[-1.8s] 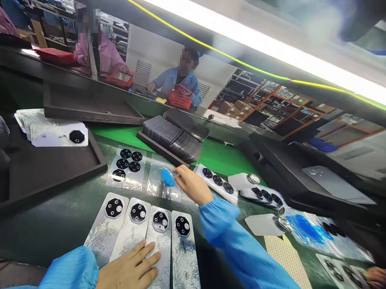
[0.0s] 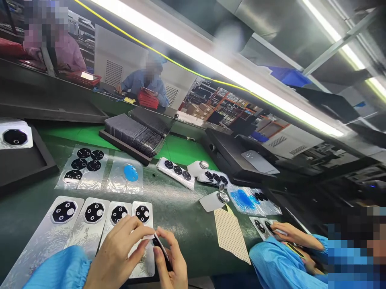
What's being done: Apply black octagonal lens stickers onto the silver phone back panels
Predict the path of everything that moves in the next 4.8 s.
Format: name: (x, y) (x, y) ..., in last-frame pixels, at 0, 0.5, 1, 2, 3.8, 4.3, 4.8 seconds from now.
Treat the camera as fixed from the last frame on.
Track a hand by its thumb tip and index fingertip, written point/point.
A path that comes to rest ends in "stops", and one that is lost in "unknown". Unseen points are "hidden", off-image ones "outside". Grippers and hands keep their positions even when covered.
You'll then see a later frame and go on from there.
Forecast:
white cleaning wipe: (150, 237) (149, 237) (146, 243) (134, 241) (234, 196) (228, 196) (228, 200)
black tweezers: (161, 247) (156, 251) (157, 255) hidden hidden hidden hidden
left hand: (146, 240)/(156, 233) (137, 243)/(147, 248) (132, 253)/(145, 262) (136, 218)/(134, 223) unknown
right hand: (159, 248)/(157, 231) (156, 250)/(151, 231) (154, 253)/(150, 235) (148, 252)/(136, 252) (240, 196)/(236, 199) (233, 194)/(231, 199) (231, 197)/(231, 201)

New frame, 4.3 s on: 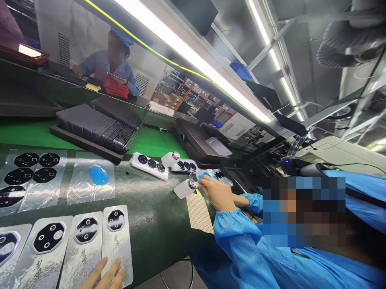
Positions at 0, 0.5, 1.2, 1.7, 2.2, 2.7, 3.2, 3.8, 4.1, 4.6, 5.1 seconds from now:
white cleaning wipe: (197, 184) (196, 187) (122, 234) (119, 229) (120, 228) (118, 229) (119, 230) (113, 223) stops
right hand: (200, 183)/(199, 187) (199, 185)/(199, 189) (129, 232)/(125, 234) (125, 230)/(123, 230) (126, 230)/(123, 230) (125, 230)/(122, 230) (126, 230)/(123, 232) (118, 226)/(106, 232) (117, 227)/(106, 232) (117, 228)/(106, 232) (120, 227)/(115, 228)

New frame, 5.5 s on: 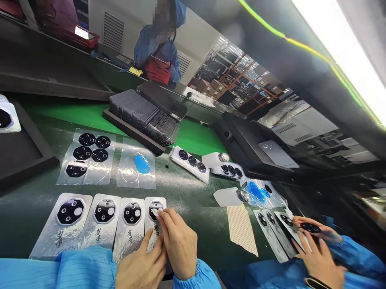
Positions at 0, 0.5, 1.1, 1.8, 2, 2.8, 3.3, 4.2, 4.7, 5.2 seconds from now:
white cleaning wipe: (157, 213) (174, 221) (179, 234) (169, 247) (168, 247) (155, 278) (138, 229) (134, 225) stops
left hand: (167, 275)/(166, 258) (168, 271)/(165, 258) (161, 276)/(164, 257) (167, 238)/(161, 240) (167, 238)/(161, 242) (164, 270)/outside (140, 273)/(143, 256) stops
right hand: (164, 216)/(158, 217) (178, 222)/(173, 219) (181, 229)/(173, 231) (174, 238)/(165, 236) (174, 241)/(167, 242) (163, 279)/(153, 269) (146, 227)/(141, 228) (140, 225)/(138, 226) stops

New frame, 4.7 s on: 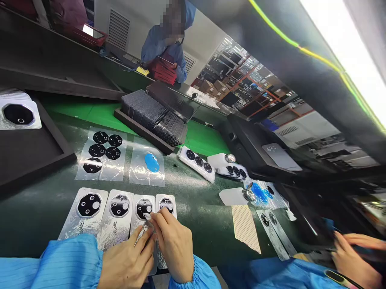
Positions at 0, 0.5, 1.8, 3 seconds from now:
white cleaning wipe: (148, 217) (148, 218) (250, 192) (143, 211)
right hand: (156, 218)/(152, 222) (156, 217)/(151, 221) (263, 185)/(267, 190) (150, 209)/(147, 214)

